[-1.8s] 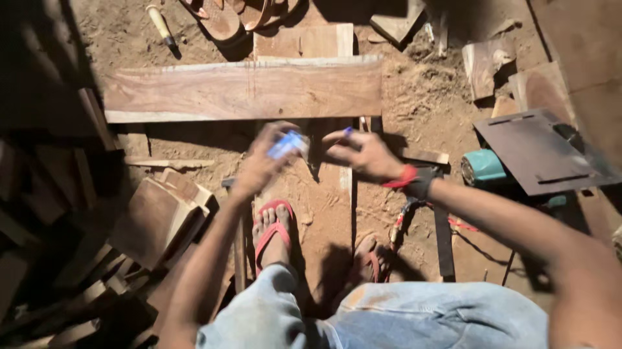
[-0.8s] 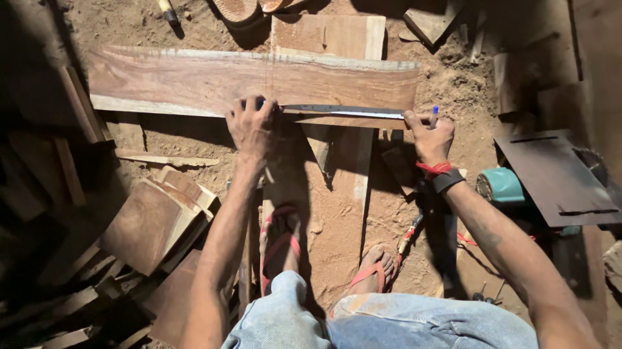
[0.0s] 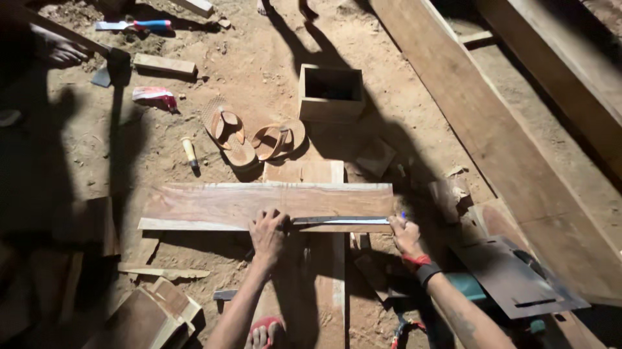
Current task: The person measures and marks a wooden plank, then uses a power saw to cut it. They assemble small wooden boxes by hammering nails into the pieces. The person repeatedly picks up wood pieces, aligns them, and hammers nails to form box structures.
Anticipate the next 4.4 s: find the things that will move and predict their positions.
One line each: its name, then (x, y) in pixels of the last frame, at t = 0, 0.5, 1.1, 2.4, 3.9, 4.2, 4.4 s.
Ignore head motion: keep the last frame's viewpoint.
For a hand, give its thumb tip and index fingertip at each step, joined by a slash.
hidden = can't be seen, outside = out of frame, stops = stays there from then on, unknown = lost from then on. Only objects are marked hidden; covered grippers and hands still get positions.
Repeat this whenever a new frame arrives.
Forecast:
blue tape measure: (275, 220) (278, 218) (279, 218) (281, 216) (286, 228) stops
ballpoint pen with blue cap: (402, 220) (399, 219) (404, 222) (394, 211) (367, 233) stops
left hand: (290, 231)/(288, 221) (291, 229)/(290, 217) (286, 226)/(290, 215) (287, 225)/(292, 214) (293, 234)/(297, 228) stops
right hand: (387, 206)/(388, 208) (380, 208)/(386, 199) (417, 194)/(397, 212) (399, 206)/(376, 191) (345, 228)/(342, 224) (342, 232)/(340, 228) (344, 233)/(341, 230)

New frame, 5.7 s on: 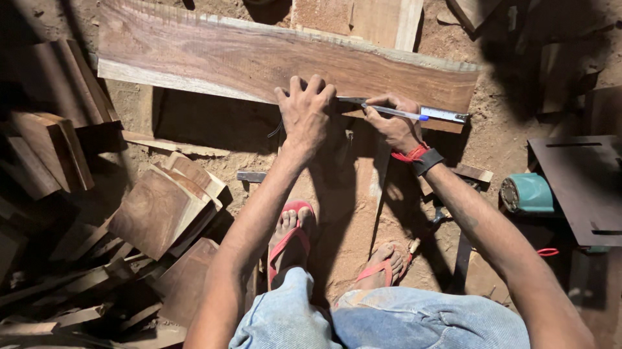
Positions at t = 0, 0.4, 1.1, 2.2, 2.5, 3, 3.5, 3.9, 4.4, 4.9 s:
blue tape measure: (310, 95) (310, 95) (280, 133) (360, 175) (371, 165) (282, 91) stops
ballpoint pen with blue cap: (397, 112) (396, 112) (544, 119) (423, 212) (422, 158) (513, 108) (520, 97) (419, 101) (406, 111) (404, 111)
left hand: (322, 106)/(329, 95) (321, 106)/(328, 95) (307, 129)/(283, 99) (375, 186)/(369, 136) (375, 176)/(384, 132) (293, 102)/(302, 88) (297, 101)/(300, 92) (292, 95)/(300, 89) (301, 96)/(301, 91) (297, 97)/(301, 90)
right hand: (366, 106)/(366, 101) (365, 107)/(367, 102) (527, 79)/(529, 69) (392, 174)/(388, 159) (399, 158)/(398, 153) (480, 97)/(489, 99) (502, 90)/(504, 88) (393, 97)/(388, 97) (380, 106)/(377, 99) (379, 107)/(376, 100)

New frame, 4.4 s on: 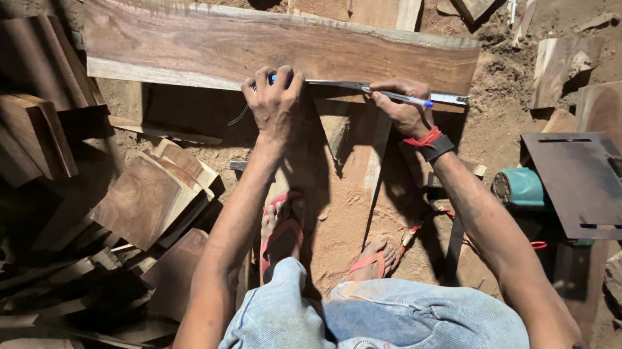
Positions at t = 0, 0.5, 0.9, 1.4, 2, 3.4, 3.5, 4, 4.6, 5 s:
blue tape measure: (277, 80) (276, 80) (276, 79) (275, 80) (296, 100) (206, 139) stops
ballpoint pen with blue cap: (400, 97) (398, 97) (398, 96) (396, 98) (484, 90) (329, 204) stops
long wooden plank with pale edges: (282, 53) (282, 53) (282, 53) (282, 53) (282, 53) (282, 53) (282, 53) (282, 53) (319, 54) (320, 53)
metal try square: (457, 225) (457, 225) (457, 225) (457, 225) hidden (460, 196) (475, 204) (461, 125) (355, 47) (369, 58)
left hand: (295, 81)/(295, 75) (291, 82)/(295, 75) (294, 79)/(296, 72) (291, 80)/(295, 74) (316, 102)/(306, 78) (332, 204)/(335, 184) (336, 221)/(345, 194) (392, 89)/(414, 38) (313, 10)/outside (335, 23)/outside
right hand: (374, 92)/(372, 85) (373, 93)/(371, 86) (374, 93)/(371, 86) (372, 95)/(369, 88) (462, 65)/(456, 58) (440, 199)/(470, 190) (457, 195)/(477, 187) (418, 118)/(430, 93) (456, 44)/(468, 37) (454, 43)/(459, 35)

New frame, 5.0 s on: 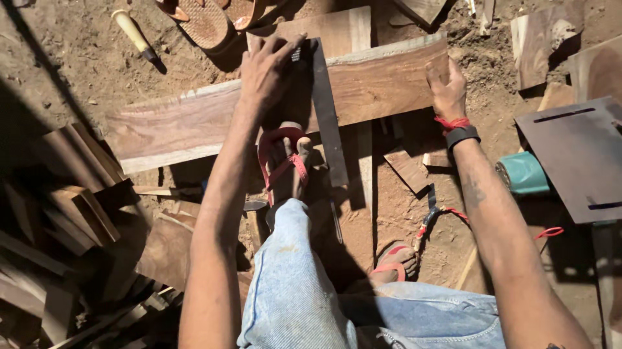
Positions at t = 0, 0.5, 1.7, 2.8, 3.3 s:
long wooden plank with pale edges: (282, 104) (283, 104) (279, 103) (267, 98) (267, 98)
teal circular saw: (569, 165) (569, 165) (569, 165) (580, 157) (580, 131)
left hand: (302, 60)/(306, 29) (308, 58)/(311, 28) (317, 101)/(311, 20) (317, 63)/(315, 16) (329, 89)/(316, 16)
right hand: (420, 51)/(428, 37) (422, 52)/(429, 38) (421, 69)/(438, 58) (590, 230)/outside (608, 144)/outside

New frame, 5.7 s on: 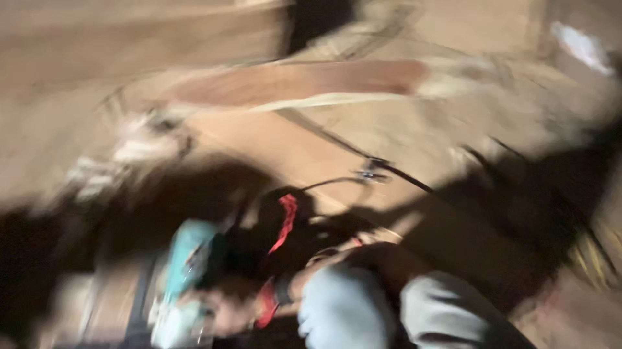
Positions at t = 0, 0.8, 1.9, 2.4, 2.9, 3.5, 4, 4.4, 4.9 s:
metal try square: hidden (125, 322) (130, 321) (128, 322) (129, 319) (134, 325) (123, 326) (132, 319) (175, 324)
teal circular saw: (175, 286) (156, 320) (144, 331) (112, 334) (73, 339) (55, 299) (162, 157) (177, 171) (177, 171)
left hand: (95, 311)/(50, 297) (120, 326)/(47, 330) (96, 346)/(49, 328) (90, 340)/(48, 327) (96, 339)/(53, 324) (103, 345)/(58, 329) outside/(46, 330) (103, 348)/(61, 346) (149, 344)/outside
right hand: (184, 324)/(170, 298) (207, 294)/(186, 276) (202, 295)/(180, 279) (172, 296)/(151, 278) (138, 293)/(114, 278) (81, 247)/(76, 231) (231, 109)/(227, 113) (245, 108)/(251, 93) (124, 252)/(137, 236)

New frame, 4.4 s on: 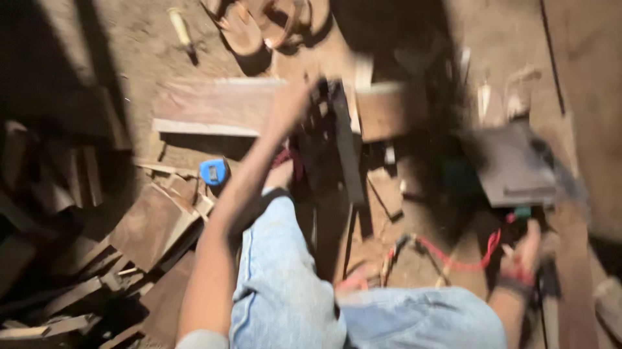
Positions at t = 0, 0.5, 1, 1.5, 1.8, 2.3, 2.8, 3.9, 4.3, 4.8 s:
long wooden plank with pale edges: (253, 108) (253, 108) (253, 108) (253, 108) (253, 108) (253, 108) (257, 105) (319, 110) stops
metal try square: (345, 131) (344, 169) (334, 194) (321, 194) (307, 207) (309, 202) (309, 202) (327, 202) (326, 206) (329, 208)
short wooden piece with pale edge: (391, 111) (391, 111) (391, 111) (397, 106) (428, 66) (222, 205) (151, 229) stops
left hand: (310, 103)/(320, 74) (316, 141)/(300, 124) (303, 204)/(289, 189) (302, 204)/(286, 187) (292, 196)/(275, 181) (188, 212)/(168, 206) (123, 229)/(101, 224) (301, 215)/(281, 185) (301, 211)/(286, 182) (307, 212)/(293, 185)
right hand: (537, 214)/(552, 219) (396, 115)/(396, 116) (413, 101)/(420, 95) (415, 82)/(419, 83) (476, 63)/(479, 64) (311, 151)/(309, 141) (336, 114)/(340, 109) (400, 136)/(415, 120) (400, 135)/(427, 108) (393, 146)/(417, 109)

